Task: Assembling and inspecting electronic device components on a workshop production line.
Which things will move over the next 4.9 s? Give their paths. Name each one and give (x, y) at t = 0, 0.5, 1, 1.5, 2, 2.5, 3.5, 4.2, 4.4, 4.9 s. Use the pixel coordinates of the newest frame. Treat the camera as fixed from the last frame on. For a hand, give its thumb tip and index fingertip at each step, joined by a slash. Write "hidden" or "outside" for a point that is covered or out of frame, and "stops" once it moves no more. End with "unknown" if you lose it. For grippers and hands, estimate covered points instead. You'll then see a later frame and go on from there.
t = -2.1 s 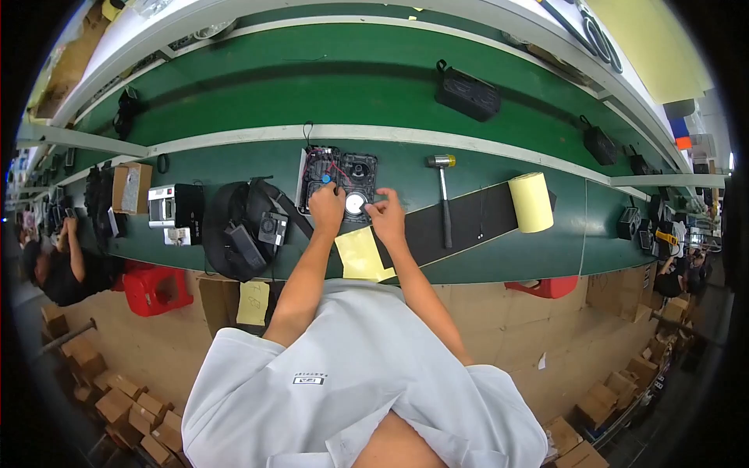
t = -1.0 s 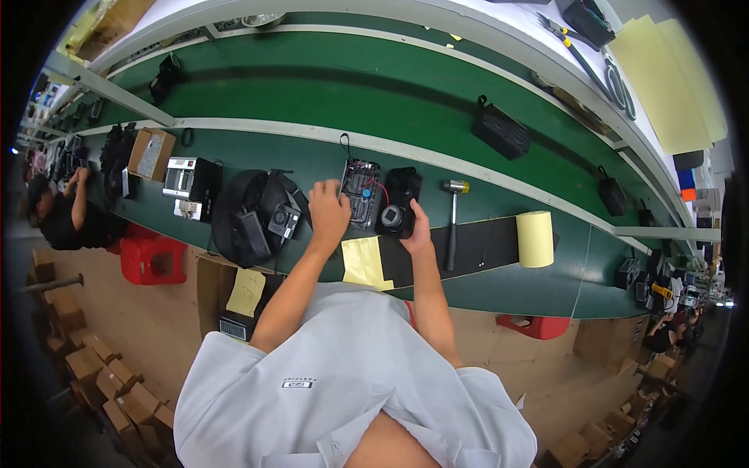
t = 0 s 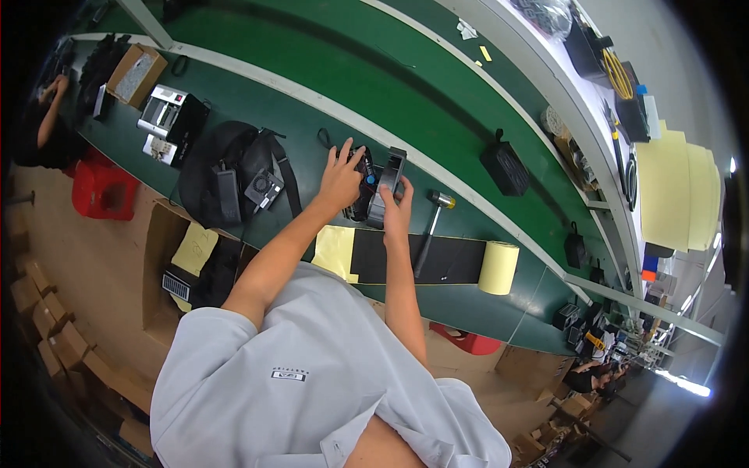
black portable speaker: (376, 188) (364, 179) (360, 178) (359, 178) (360, 177) (356, 183) (364, 185) (355, 192) (348, 194) (354, 197)
left hand: (354, 183)/(358, 180) (349, 178)/(346, 156) (351, 180)/(342, 154) (352, 181)/(337, 149) (333, 163)/(341, 149) (337, 161)/(335, 159) (341, 146)/(331, 148) (358, 166)/(354, 158) (355, 168)/(344, 164) (349, 172)/(339, 172)
right hand: (385, 186)/(399, 179) (364, 184)/(392, 166) (355, 190)/(383, 164) (350, 192)/(378, 163) (352, 200)/(376, 164) (343, 168)/(354, 143) (405, 170)/(401, 178) (374, 199)/(375, 200) (362, 184)/(370, 187) (353, 191)/(366, 192)

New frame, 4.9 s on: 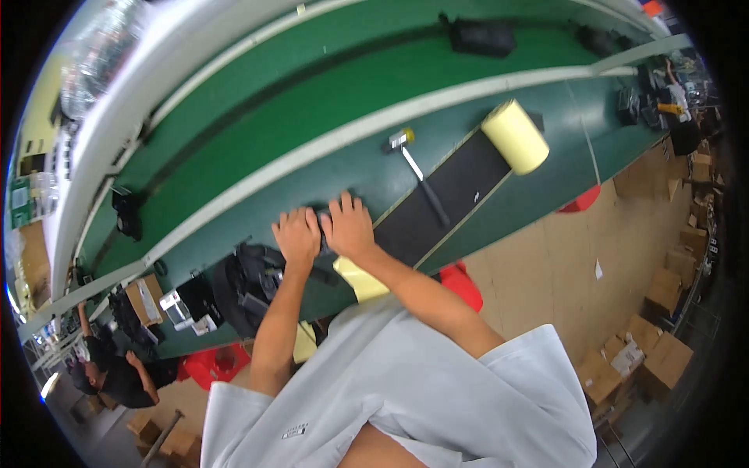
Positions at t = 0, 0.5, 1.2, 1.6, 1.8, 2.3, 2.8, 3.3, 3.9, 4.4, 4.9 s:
black portable speaker: (323, 232) (327, 242) (314, 80) (324, 82) (394, 50) stops
black portable speaker with solar panel: (128, 212) (128, 212) (128, 212) (128, 212) (128, 212) (128, 212) (128, 212) (135, 210) (189, 206) (274, 203) (330, 212)
small black foam piece: hidden hidden hidden hidden hidden hidden (421, 249) (410, 272) (409, 266) (390, 221) (392, 206)
left hand: (308, 212)/(306, 217) (302, 235)/(299, 227) (337, 278)/(339, 276) (362, 266)/(355, 265) (368, 259)/(355, 254) (367, 258)/(354, 253) (366, 244)/(364, 242) (146, 197)/(145, 198) (161, 188)/(157, 186) (299, 205)/(300, 201) (327, 206)/(333, 205)
right hand: (325, 220)/(336, 208) (326, 251)/(324, 230) (314, 80)/(301, 63) (333, 111)/(322, 85) (367, 203)/(372, 201) (396, 265)/(405, 257) (423, 241)/(421, 243) (404, 257)/(405, 260) (402, 253)/(403, 254) (394, 220)/(394, 218) (381, 201)/(383, 197)

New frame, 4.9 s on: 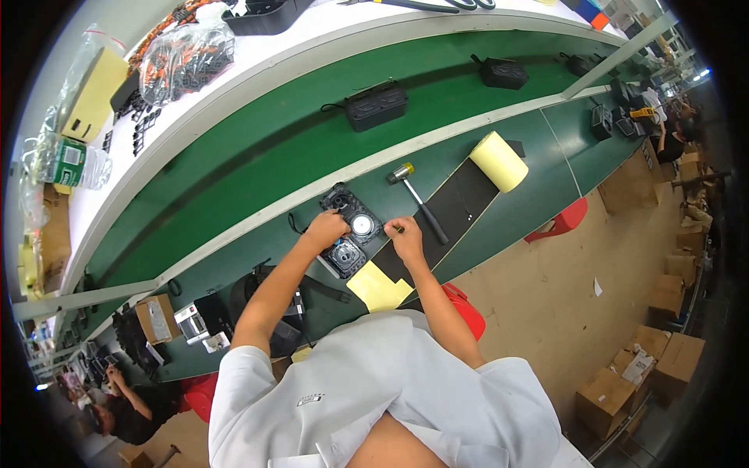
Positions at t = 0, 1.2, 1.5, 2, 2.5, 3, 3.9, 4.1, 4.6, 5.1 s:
black portable speaker with solar panel: (345, 230) (344, 224) (345, 234) (339, 238) (341, 229) (342, 224) (332, 242) (328, 246) stops
left hand: (339, 232)/(344, 231) (379, 227)/(375, 227) (333, 252)/(316, 246) (311, 239)/(300, 219) (325, 221)/(318, 212) (324, 238)/(321, 218) (333, 248)/(312, 232) (339, 246)/(313, 229) stops
right hand: (387, 225)/(389, 222) (374, 178)/(365, 192) (368, 189)/(356, 194) (335, 213)/(335, 208) (338, 212)/(340, 203) (331, 204)/(348, 193) (339, 219)/(354, 191) (333, 229)/(342, 192) (330, 241)/(336, 200) (330, 244)/(331, 202)

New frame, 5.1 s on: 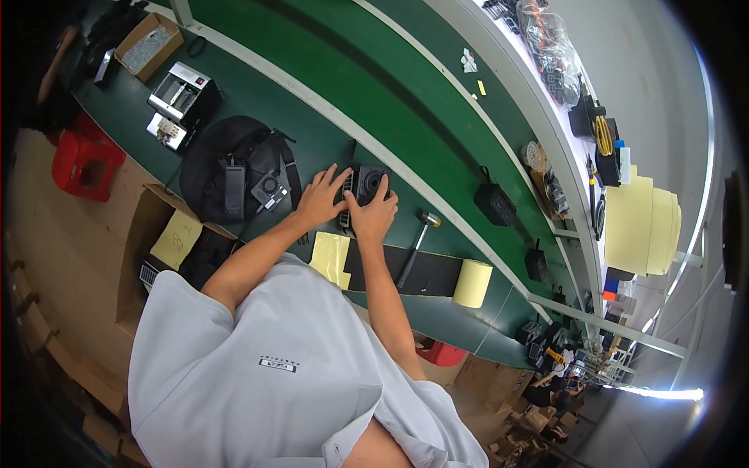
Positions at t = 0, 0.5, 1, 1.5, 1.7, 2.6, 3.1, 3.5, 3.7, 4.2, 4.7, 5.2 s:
black portable speaker with solar panel: (364, 195) (364, 192) (364, 193) (366, 195) (369, 199) (373, 216) (363, 217) (360, 219) (363, 217) (351, 204) (342, 215) (343, 210)
left hand: (345, 204)/(347, 170) (343, 204)/(338, 173) (344, 187)/(350, 161) (347, 176)/(346, 174) (348, 177)/(347, 176) (373, 196)/(360, 186) (360, 181)/(349, 181) (355, 187)/(348, 184) (356, 179)/(348, 179) (360, 179)/(354, 172) (340, 194)/(329, 194) (334, 180)/(326, 183)
right hand: (348, 195)/(389, 177) (345, 197)/(383, 173) (346, 197)/(386, 174) (352, 203)/(385, 178) (354, 204)/(385, 178) (391, 191)/(393, 196) (397, 208)/(391, 214) (390, 211)/(389, 213) (400, 209)/(404, 208) (374, 186)/(373, 183) (367, 201)/(366, 204) (379, 192)/(375, 198)

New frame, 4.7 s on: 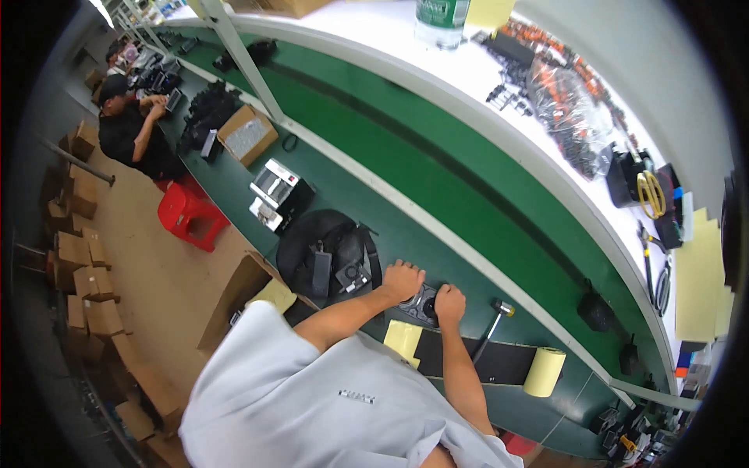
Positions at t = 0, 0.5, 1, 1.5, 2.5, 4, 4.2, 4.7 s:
black portable speaker with solar panel: (420, 301) (421, 296) (421, 292) (415, 290) (419, 280) (416, 272) (422, 277) (426, 285)
left hand: (418, 282)/(410, 281) (413, 269)/(407, 271) (410, 310)/(433, 276) (393, 293)/(407, 265) (395, 292)/(405, 251) (391, 265)/(392, 247) (393, 277)/(405, 248) (401, 283)/(420, 274)
right hand: (444, 289)/(445, 291) (455, 281)/(453, 286) (477, 334)/(480, 334) (476, 345)/(487, 346) (437, 297)/(448, 264) (450, 267)/(452, 269) (476, 298)/(483, 297) (479, 333)/(491, 337)

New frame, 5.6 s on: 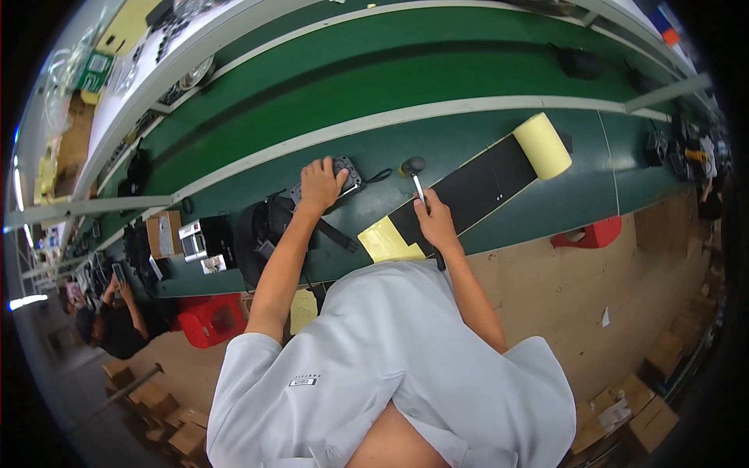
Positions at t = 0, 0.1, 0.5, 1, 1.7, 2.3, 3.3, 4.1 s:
mallet with yellow and black head: (425, 205) (413, 195) (386, 185) (379, 188) (391, 181) (452, 194) stops
left hand: (344, 173)/(325, 162) (346, 172)/(332, 154) (346, 172)/(335, 156) (352, 172)/(337, 156) (352, 172)/(338, 157) (344, 176)/(335, 160) (328, 171)/(323, 164) (297, 179)/(299, 183)
right hand: (415, 202)/(417, 202) (404, 198)/(407, 196) (381, 181)/(388, 182) (378, 184)/(385, 186) (388, 176)/(393, 179) (446, 189)/(452, 186) (360, 198)/(353, 156) (356, 163)/(357, 159)

